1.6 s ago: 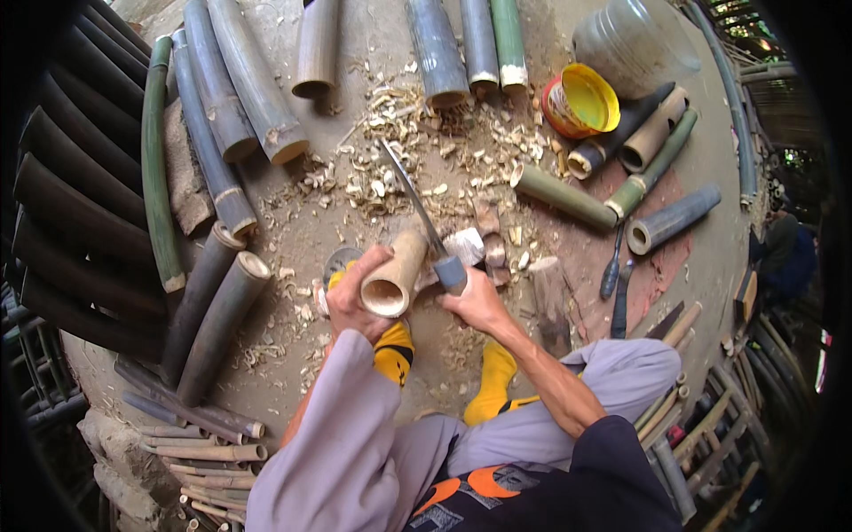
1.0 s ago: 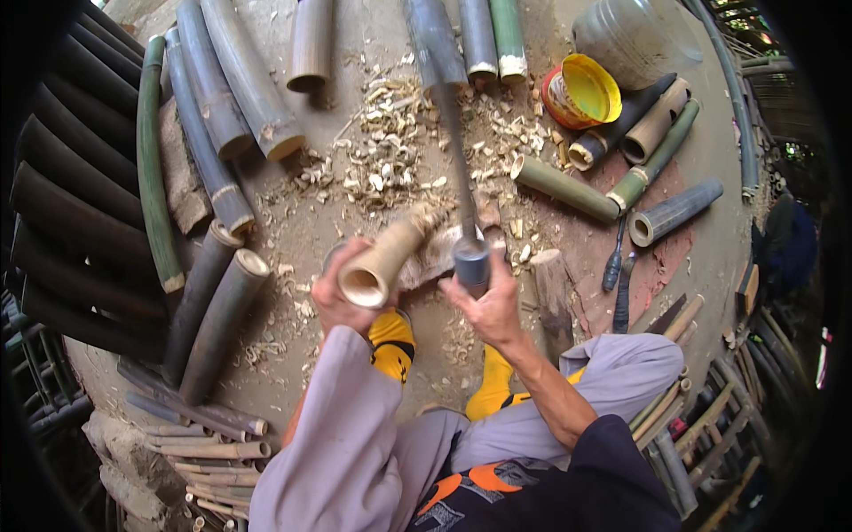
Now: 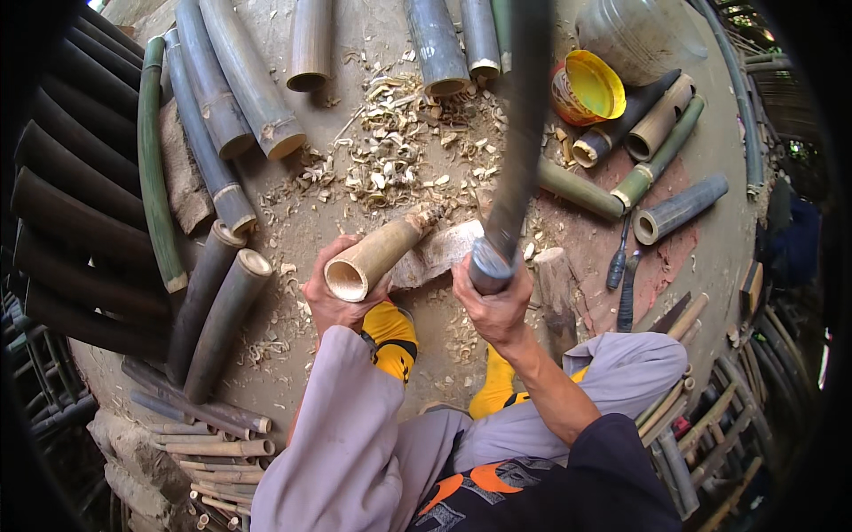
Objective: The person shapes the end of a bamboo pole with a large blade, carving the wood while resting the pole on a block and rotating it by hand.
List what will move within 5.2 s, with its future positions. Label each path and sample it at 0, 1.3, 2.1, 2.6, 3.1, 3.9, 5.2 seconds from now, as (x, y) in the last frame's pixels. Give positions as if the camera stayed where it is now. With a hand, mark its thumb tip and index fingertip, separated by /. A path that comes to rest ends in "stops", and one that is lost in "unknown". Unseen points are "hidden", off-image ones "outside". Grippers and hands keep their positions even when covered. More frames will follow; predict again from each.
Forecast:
short tan bamboo tube: (379, 253) (359, 238) (418, 265) (426, 264) (379, 256) (373, 232) (363, 219)
machete with blue-wrapped handle: (516, 166) (516, 152) (444, 179) (498, 176) (446, 191) (433, 237) (600, 211)
left hand: (389, 275)/(349, 238) (372, 255)/(332, 222) (424, 294)/(408, 256) (429, 308)/(423, 275) (396, 273)/(362, 240) (388, 251)/(354, 218) (371, 244)/(332, 193)
right hand: (454, 270)/(473, 249) (447, 255)/(461, 230) (458, 287)/(473, 252) (461, 284)/(481, 262) (452, 285)/(468, 259) (435, 279)/(448, 265) (538, 317)/(567, 291)

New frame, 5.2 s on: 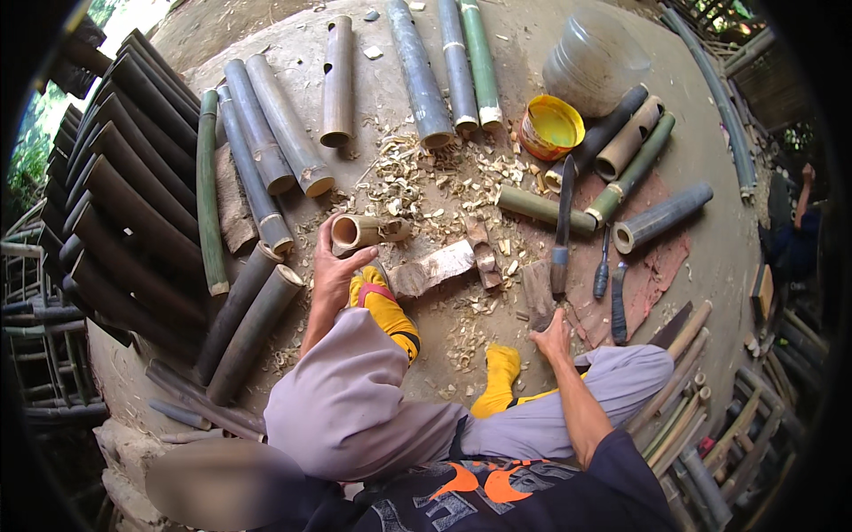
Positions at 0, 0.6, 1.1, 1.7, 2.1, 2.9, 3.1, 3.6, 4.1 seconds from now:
short tan bamboo tube: (369, 231) (386, 232) (367, 241) (360, 245) (379, 252) (381, 256) (377, 257) (375, 267) (362, 258)
machete with blue-wrapped handle: (564, 223) (564, 223) (564, 223) (562, 216) (513, 237) (408, 216) (400, 226) (416, 212) (529, 213)
thick brown wooden club: (539, 295) (460, 230) (475, 289) (493, 298) stops
left hand: (374, 248)/(348, 215) (403, 242)/(378, 213) (364, 254)/(341, 231) (359, 263)/(328, 239) (391, 270)/(363, 242) (394, 276)/(363, 249) (389, 270)/(360, 245) (387, 288)/(357, 271) (366, 269)/(342, 246)
right hand: (532, 333)/(558, 308) (440, 294)/(484, 236) (485, 341)/(506, 297) (548, 268)/(572, 252) (494, 272)/(508, 269) (410, 282)/(429, 257) (422, 286)/(435, 266) (418, 292)/(435, 275) (523, 270)/(537, 261)

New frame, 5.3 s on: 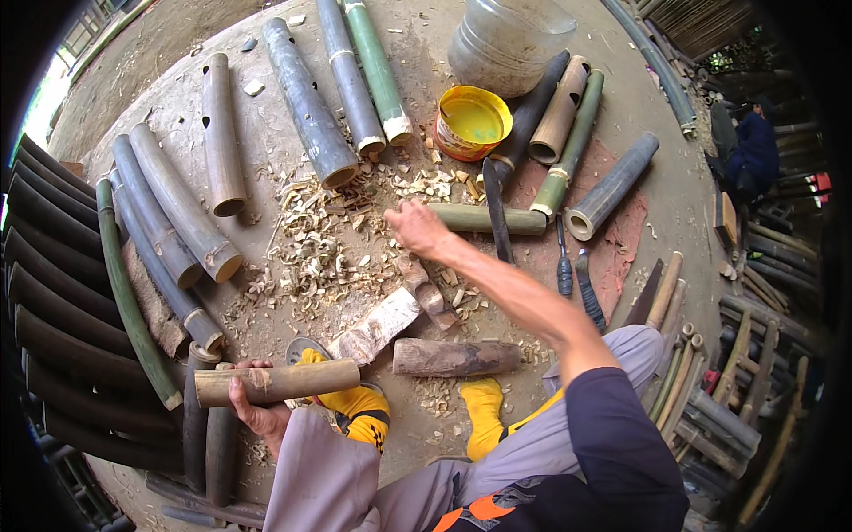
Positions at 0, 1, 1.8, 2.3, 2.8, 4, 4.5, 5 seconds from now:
short tan bamboo tube: (277, 383) (283, 423) (289, 381) (271, 287) (265, 265) (241, 293) (324, 323) (326, 326)
machete with blue-wrapped handle: (499, 219) (499, 219) (499, 219) (499, 219) (499, 219) (472, 256) (435, 284) (399, 288)
thick brown wooden club: (455, 358) (469, 363) (505, 368) (524, 371) stops
whitish wooden block: (375, 327) (375, 327) (374, 315) (359, 331) (369, 308) (392, 304) stops
small notched brown wood piece: (427, 291) (427, 291) (427, 291) (419, 292) (416, 287) (371, 281) stops
left hand: (233, 379)/(230, 360) (221, 427)/(221, 404) (224, 394)/(224, 364) (230, 302)/(244, 302) (374, 335)/(354, 296) (206, 304)/(182, 287) (242, 296)/(244, 280) (259, 316)/(249, 305)
right hand: (400, 225)/(399, 225) (486, 395)/(489, 352) (395, 305)/(403, 285) (427, 322)/(441, 289) (421, 315)/(432, 287) (489, 318)/(500, 294) (458, 354)/(469, 329) (432, 352)/(440, 324)

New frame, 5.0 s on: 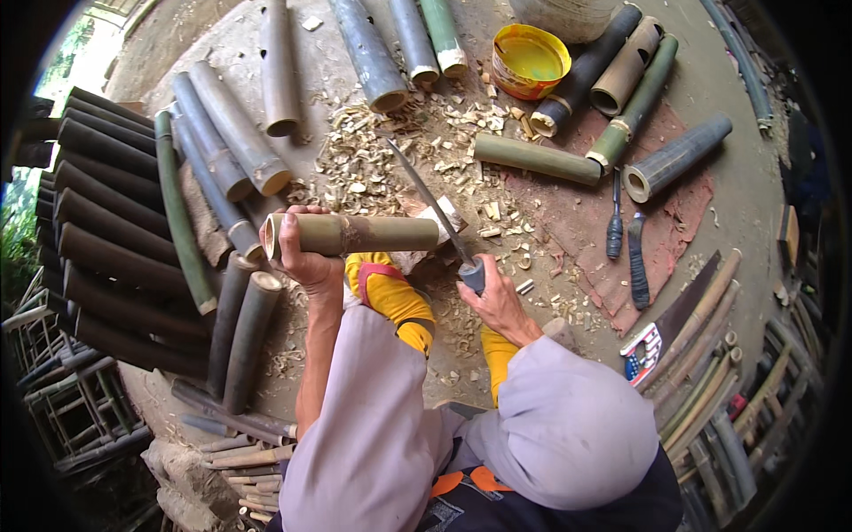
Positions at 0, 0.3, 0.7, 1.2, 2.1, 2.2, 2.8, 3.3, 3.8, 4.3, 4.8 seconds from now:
short tan bamboo tube: (351, 235) (348, 238) (349, 243) (355, 249) (350, 243) (342, 250) (358, 250) (353, 250) (360, 246) (352, 263) (360, 259)
machete with blue-wrapped handle: (438, 213) (432, 186) (450, 175) (428, 212) (431, 207) (422, 194) (451, 235) (428, 212) (433, 206) (424, 208) (418, 199)
left hand: (289, 219)/(283, 210) (290, 232)/(287, 217) (297, 247)/(285, 219) (317, 275)/(298, 233) (292, 254)/(283, 231) (284, 271)/(275, 245) (313, 285)/(294, 244) (309, 271)/(295, 236) (315, 285)/(288, 246) (310, 313)/(283, 274) (327, 321)/(300, 290)
right hand: (462, 285)/(477, 259) (447, 276)/(466, 247) (445, 264)/(464, 245) (458, 272)/(468, 256) (460, 268)/(470, 254) (452, 271)/(464, 252) (451, 269)/(462, 247) (464, 269)/(471, 252) (459, 265)/(470, 248) (457, 269)/(467, 251) (456, 275)/(463, 248)

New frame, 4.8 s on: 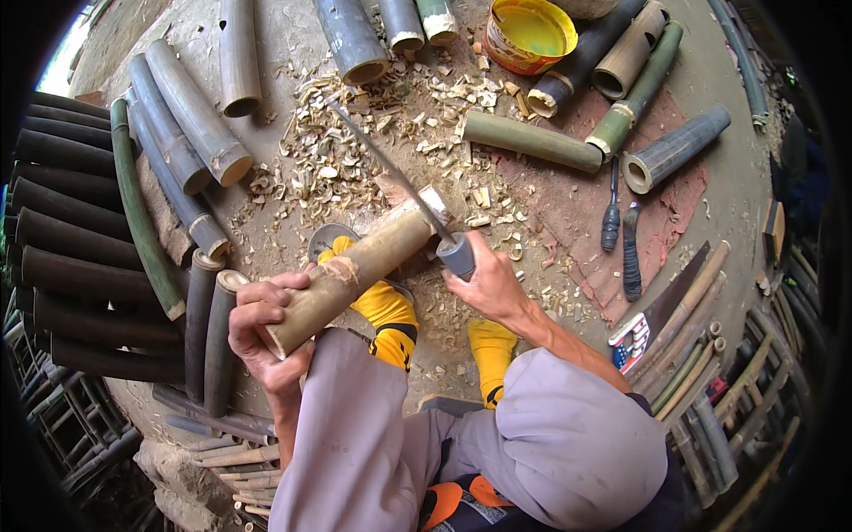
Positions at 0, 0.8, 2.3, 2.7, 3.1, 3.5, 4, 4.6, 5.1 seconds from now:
short tan bamboo tube: (346, 277) (352, 290) (347, 283) (336, 282) (344, 268) (349, 265) (338, 239) (333, 260) (348, 282)
machete with blue-wrapped handle: (406, 186) (407, 194) (425, 223) (407, 178) (485, 147) (439, 146) (416, 182) (446, 152) (476, 156)
left hand: (311, 344)/(276, 314) (328, 365)/(311, 347) (311, 353)/(315, 348) (305, 330)/(271, 292) (311, 330)/(293, 306) (310, 322)/(302, 298) (278, 246)/(245, 216) (283, 294)/(240, 256) (320, 332)/(267, 301)

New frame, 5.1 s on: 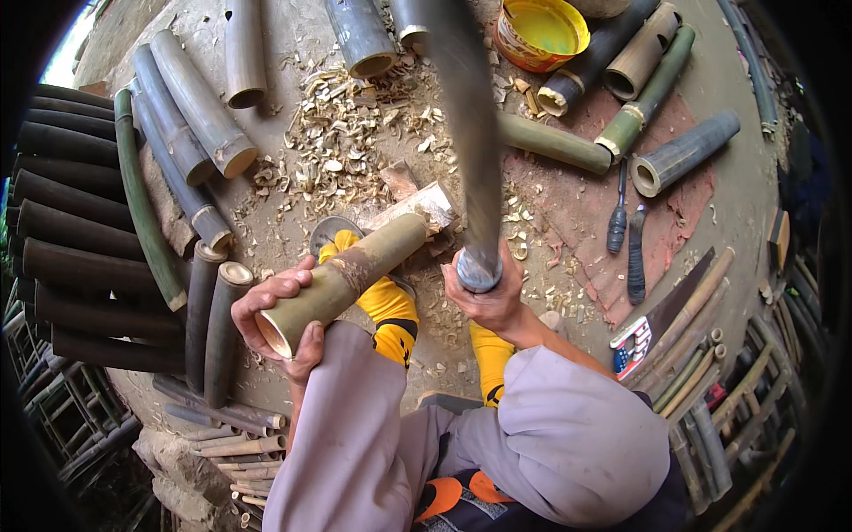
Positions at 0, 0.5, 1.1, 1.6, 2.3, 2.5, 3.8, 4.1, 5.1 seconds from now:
short tan bamboo tube: (343, 281) (345, 293) (346, 271) (371, 281) (399, 316) (392, 321) (395, 319) stops
machete with blue-wrapped handle: (475, 153) (413, 217) (534, 63) (420, 328) (387, 315) (383, 327) (405, 313) (394, 317) (430, 299)
left hand: (315, 331)/(262, 299) (328, 351)/(279, 324) (307, 325)/(288, 299) (350, 286)/(365, 310) (364, 338)/(397, 347) (362, 339)/(397, 352) (361, 333)/(407, 343) (361, 331)/(407, 343) (358, 324)/(401, 329)
right hand: (439, 270)/(457, 245) (440, 269)/(447, 246) (572, 207)/(571, 153) (438, 348)/(454, 322) (431, 352)/(441, 333) (431, 357)/(438, 339) (438, 328)/(448, 315) (436, 335)/(445, 319) (446, 326)/(453, 313)

